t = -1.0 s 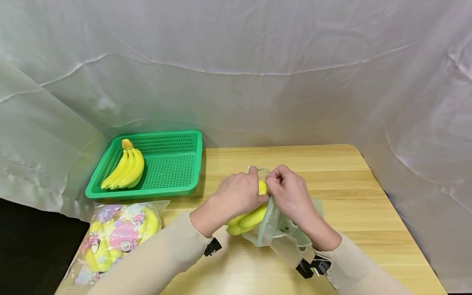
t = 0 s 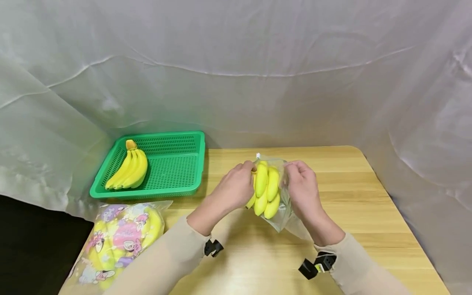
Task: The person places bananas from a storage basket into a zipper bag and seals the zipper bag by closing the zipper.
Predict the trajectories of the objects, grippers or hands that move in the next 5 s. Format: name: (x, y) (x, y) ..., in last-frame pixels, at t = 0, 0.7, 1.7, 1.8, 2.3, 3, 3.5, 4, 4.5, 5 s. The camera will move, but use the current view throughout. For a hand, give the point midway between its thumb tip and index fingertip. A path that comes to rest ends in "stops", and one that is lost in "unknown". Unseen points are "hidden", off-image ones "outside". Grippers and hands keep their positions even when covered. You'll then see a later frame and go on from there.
clear zipper bag with green print: (282, 205) (289, 198) (255, 187) (254, 188) (254, 192) (248, 194) (250, 193) (249, 193) (248, 193) (242, 194)
yellow banana bunch: (264, 190) (269, 197) (246, 203) stops
left hand: (254, 173) (259, 188) (232, 153) (229, 156) (229, 169) (236, 152) (227, 182) (226, 175) (226, 159) (216, 166)
right hand: (285, 168) (292, 165) (290, 167) (286, 166) (281, 167) (275, 167) (273, 171) (270, 173) stops

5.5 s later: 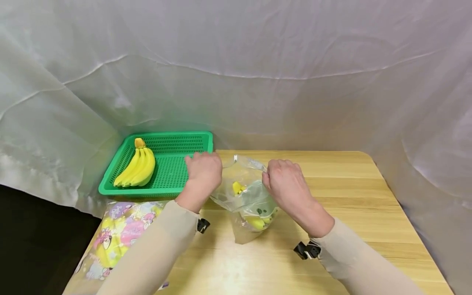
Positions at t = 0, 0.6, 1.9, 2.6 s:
left hand: (216, 166) (235, 162) (153, 162) unknown

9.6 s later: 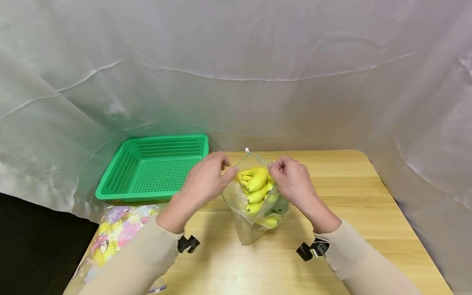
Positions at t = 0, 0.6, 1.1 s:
clear zipper bag with green print: (256, 202) (260, 185) hidden
left hand: (238, 174) (248, 169) unknown
right hand: (274, 169) (286, 152) unknown

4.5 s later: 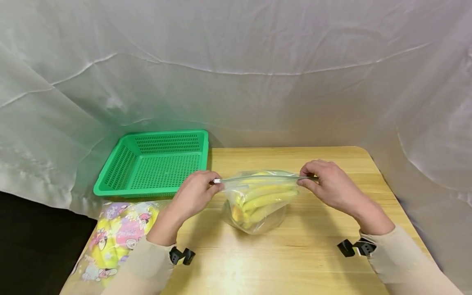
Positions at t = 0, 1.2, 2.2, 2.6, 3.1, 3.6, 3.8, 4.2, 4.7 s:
clear zipper bag with green print: (258, 198) (254, 199) (254, 206) (254, 210) (254, 210) (253, 206) stops
yellow banana bunch: (260, 201) (249, 205) stops
right hand: (300, 182) (283, 180) (236, 181) (226, 181) (225, 182) (234, 180) (234, 180) (235, 179) (245, 179)

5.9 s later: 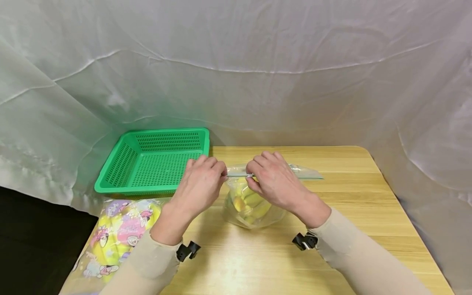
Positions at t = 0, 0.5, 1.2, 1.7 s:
right hand: (251, 176) (256, 175) (261, 175) (267, 175)

